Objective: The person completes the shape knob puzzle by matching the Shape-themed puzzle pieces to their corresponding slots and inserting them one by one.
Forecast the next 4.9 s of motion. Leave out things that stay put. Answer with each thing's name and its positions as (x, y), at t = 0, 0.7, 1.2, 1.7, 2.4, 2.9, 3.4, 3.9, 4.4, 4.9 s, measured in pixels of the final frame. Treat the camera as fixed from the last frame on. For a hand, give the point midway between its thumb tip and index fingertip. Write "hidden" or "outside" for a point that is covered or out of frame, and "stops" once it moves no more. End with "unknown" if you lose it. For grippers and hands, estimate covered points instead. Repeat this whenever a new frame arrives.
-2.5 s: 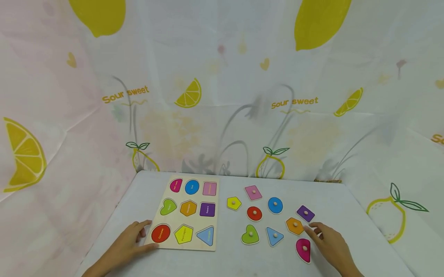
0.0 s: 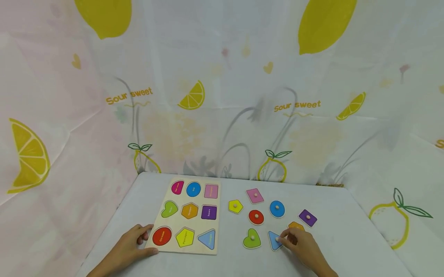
light blue triangle puzzle piece: (275, 240) (275, 240) (276, 239) (277, 236) (268, 233) (261, 233) (254, 235) (248, 234) (238, 235) (227, 237)
right hand: (276, 240) (273, 242) (274, 242) (274, 239) (265, 236) (258, 234) (252, 235) (245, 235) (235, 234) (224, 235)

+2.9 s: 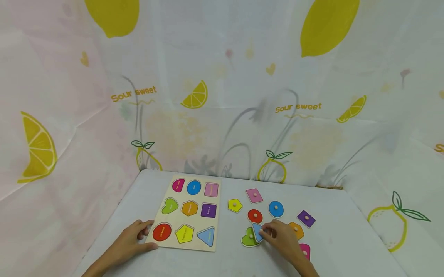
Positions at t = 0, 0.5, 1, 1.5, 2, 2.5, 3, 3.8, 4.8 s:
light blue triangle puzzle piece: (259, 232) (253, 234) (246, 233) (236, 233) (226, 234) (216, 235) (209, 236) stops
right hand: (256, 233) (250, 234) (244, 233) (233, 232) (223, 233) (213, 234) (206, 235) (202, 238) (216, 219)

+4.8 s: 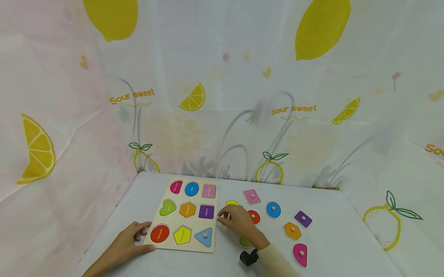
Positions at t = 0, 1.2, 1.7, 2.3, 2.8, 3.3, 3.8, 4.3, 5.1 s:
yellow pentagon puzzle piece: (232, 204) (232, 207) (232, 207) (232, 206) (228, 206) (222, 209) (213, 213) (208, 217) (200, 223)
right hand: (214, 220) (228, 207) (228, 207) (228, 207) (224, 207) (218, 210) (210, 214) (204, 218) (196, 225)

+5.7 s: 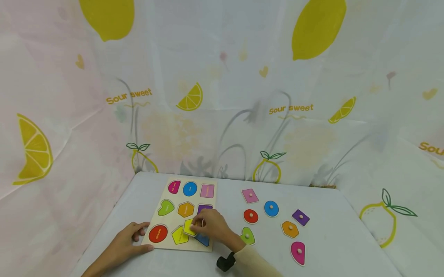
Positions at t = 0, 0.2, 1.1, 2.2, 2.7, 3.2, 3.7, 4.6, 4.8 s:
yellow pentagon puzzle piece: (191, 228) (188, 230) (180, 235) stops
right hand: (187, 229) (184, 231) (177, 236) (179, 233) (199, 223) (220, 218) (239, 216) (248, 217) (248, 217)

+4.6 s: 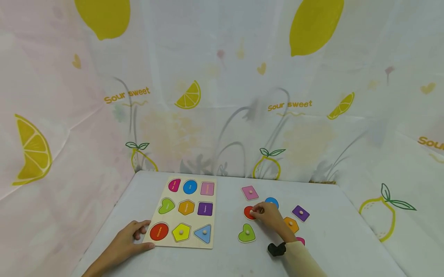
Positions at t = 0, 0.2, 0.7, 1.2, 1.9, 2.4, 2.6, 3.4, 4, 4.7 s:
red circle puzzle piece: (250, 212) (250, 213) (250, 212) (246, 210) (235, 207) (223, 211) (218, 212) (202, 217) (193, 220) (179, 225)
right hand: (248, 214) (248, 214) (248, 213) (243, 212) (231, 209) (220, 213) (215, 214) (200, 219) (189, 221) (177, 226)

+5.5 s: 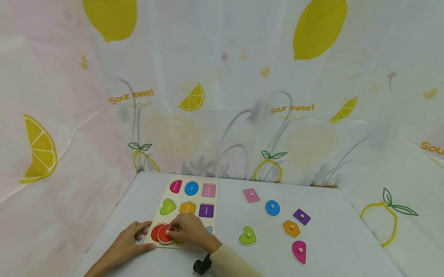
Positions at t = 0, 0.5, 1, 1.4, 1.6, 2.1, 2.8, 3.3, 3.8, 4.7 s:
right hand: (163, 234) (159, 236) (155, 234) (156, 233) (156, 232) (169, 226) (208, 216) (235, 212) (260, 211) (297, 218)

